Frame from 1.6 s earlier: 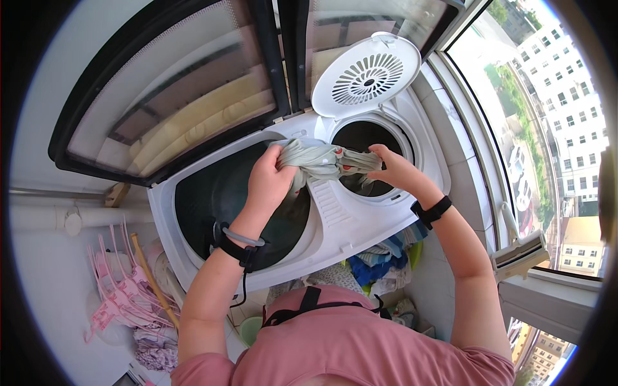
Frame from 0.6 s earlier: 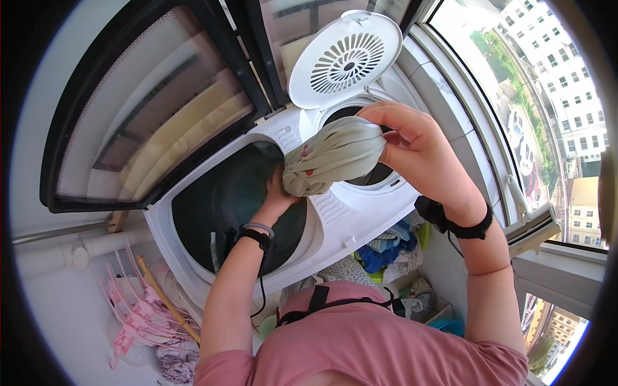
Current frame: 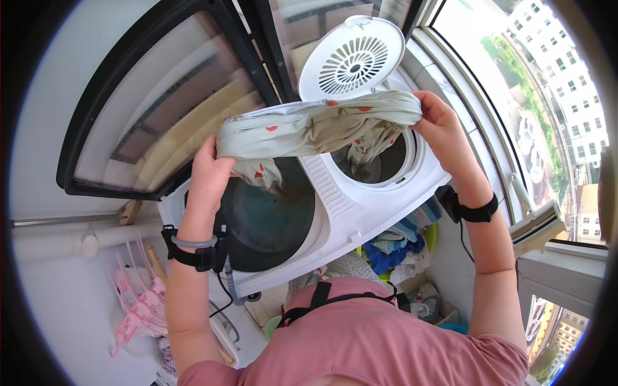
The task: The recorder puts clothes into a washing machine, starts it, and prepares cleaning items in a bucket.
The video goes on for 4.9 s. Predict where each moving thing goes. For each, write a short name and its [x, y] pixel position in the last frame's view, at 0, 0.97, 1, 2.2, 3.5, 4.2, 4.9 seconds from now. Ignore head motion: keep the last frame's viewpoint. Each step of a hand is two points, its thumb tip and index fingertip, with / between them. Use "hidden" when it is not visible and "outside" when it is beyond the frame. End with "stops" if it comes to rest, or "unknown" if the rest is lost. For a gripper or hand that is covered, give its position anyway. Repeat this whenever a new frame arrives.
pale green garment with red print: [319, 130] [330, 143] [330, 142] [423, 59] [355, 133] [358, 151] [358, 151]
left hand: [233, 153]/[236, 137] [299, 186]/[285, 156] [302, 192]/[287, 161] [318, 16]/[335, 18] [359, 130]/[356, 124] [327, 176]/[328, 161] [278, 258]/[271, 248]
right hand: [406, 115]/[401, 99] [370, 135]/[358, 119] [369, 134]/[357, 118] [530, 75]/[515, 51] [370, 156]/[366, 141] [407, 153]/[402, 140] [349, 132]/[347, 132]

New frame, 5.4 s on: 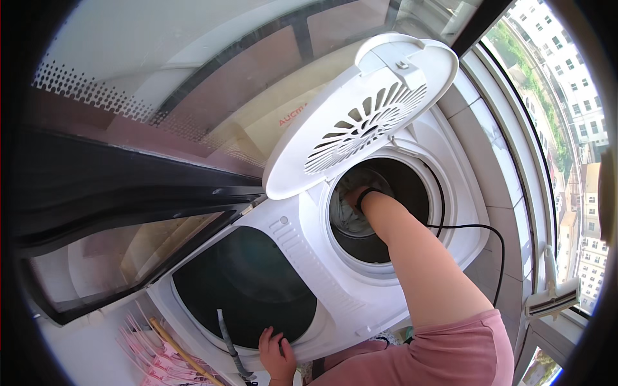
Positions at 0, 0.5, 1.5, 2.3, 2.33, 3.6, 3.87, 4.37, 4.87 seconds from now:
pale green garment with red print: [351, 207] [365, 201] [355, 207] [357, 212] [358, 214] [372, 208] stops
blue and white striped towel: [422, 289] [422, 289] [422, 289] [422, 289] [422, 289] [422, 289] [420, 274] [382, 315] [367, 319]
dark blue cloth: [400, 299] [400, 299] [400, 299] [400, 299] [400, 299] [400, 299] [400, 299] [400, 299] [398, 274]
left hand: [285, 341]/[280, 336] [284, 342]/[282, 336] [287, 342]/[283, 336] [287, 344]/[285, 340] [286, 342]/[284, 338] [289, 345]/[288, 340] [285, 355]/[285, 351] [364, 331]/[367, 319] [358, 347]/[364, 334]
right hand: [349, 200]/[349, 195] [349, 207]/[354, 197] [352, 191]/[353, 176] [350, 210]/[351, 201] [350, 210]/[351, 201] [414, 288]/[427, 275] [408, 277]/[419, 269] [394, 325]/[394, 315] [421, 282]/[423, 278]

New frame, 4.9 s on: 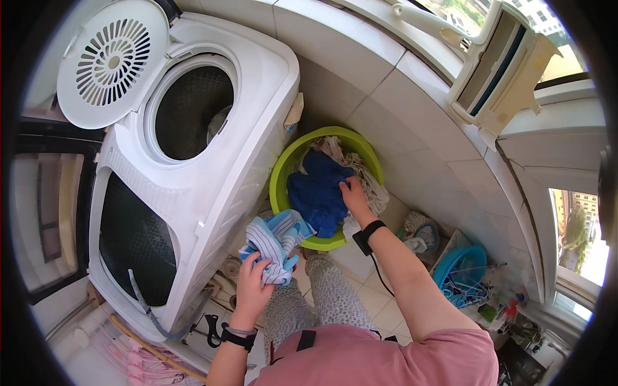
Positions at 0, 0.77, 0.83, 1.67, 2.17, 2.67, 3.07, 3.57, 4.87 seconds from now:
blue and white striped towel: [275, 243] [194, 285] [149, 289] [162, 243] [162, 243] [162, 243] hidden hidden hidden
dark blue cloth: [319, 191] [111, 283] [77, 291] [153, 224] stops
white floral sheet: [367, 188] [367, 188] [367, 188] [367, 188] [334, 183] [264, 235] [143, 301] [143, 243] [173, 230]
left hand: [272, 280]/[267, 259] [103, 321]/[70, 318] unknown
right hand: [341, 186]/[346, 182] [366, 188]/[360, 183] [368, 184]/[362, 180] [375, 199]/[387, 185] [330, 220]/[332, 214] [293, 273]/[292, 251] [290, 215]/[303, 171] [256, 199]/[252, 185] [246, 240]/[242, 224]

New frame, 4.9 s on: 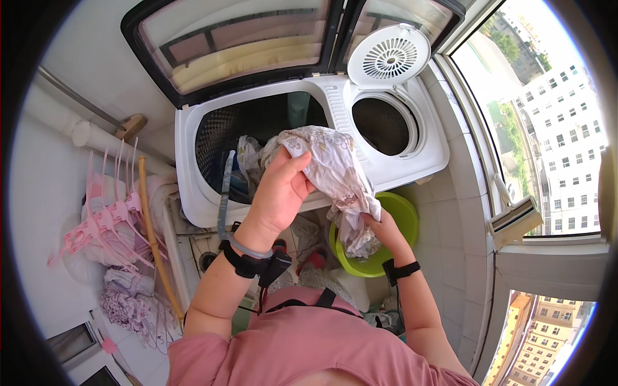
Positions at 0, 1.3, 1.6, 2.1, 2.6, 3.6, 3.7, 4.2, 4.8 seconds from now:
white floral sheet: [328, 169] [304, 186] [320, 167] [274, 152] stops
large windowed wash tub lid: [237, 41] [237, 41] [237, 41] [237, 41] [248, 25] [270, 141] [287, 142] stops
left hand: [306, 155]/[314, 137] [343, 238]/[343, 226] [286, 148]/[293, 135] [213, 125]/[217, 128] outside [264, 197]/[257, 189] [260, 140]/[252, 138] [244, 71]/[234, 71] [324, 59]/[337, 41]
right hand: [363, 216]/[363, 206] [339, 241]/[338, 227] [421, 207]/[419, 196] [364, 194]/[369, 180] [336, 198]/[352, 177] [361, 185]/[367, 169] stops

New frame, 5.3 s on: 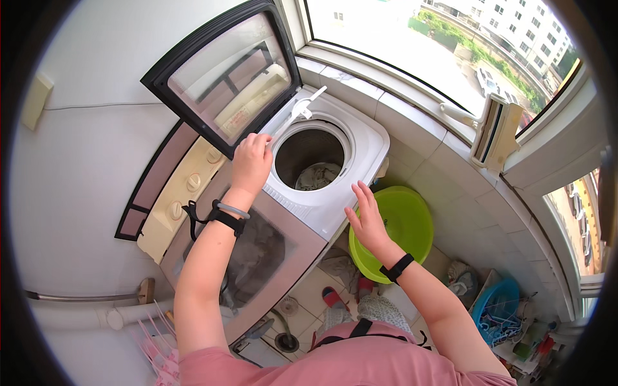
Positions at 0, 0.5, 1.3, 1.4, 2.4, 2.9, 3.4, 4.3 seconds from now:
round white slotted spinner cover: [295, 114] [308, 149] stops
small windowed spin tub lid: [230, 79] [234, 74] [316, 146] [316, 146] [309, 156] stops
left hand: [267, 148]/[267, 140] [208, 96]/[191, 72] [331, 224]/[334, 212] [333, 225]/[336, 212] [217, 155]/[212, 160] [216, 158]/[209, 159] [231, 275]/[209, 264] [253, 299]/[237, 292]
right hand: [345, 211]/[352, 187] [333, 190]/[339, 165] [381, 167]/[396, 151] [377, 167]/[393, 149] [347, 168]/[359, 151] unknown

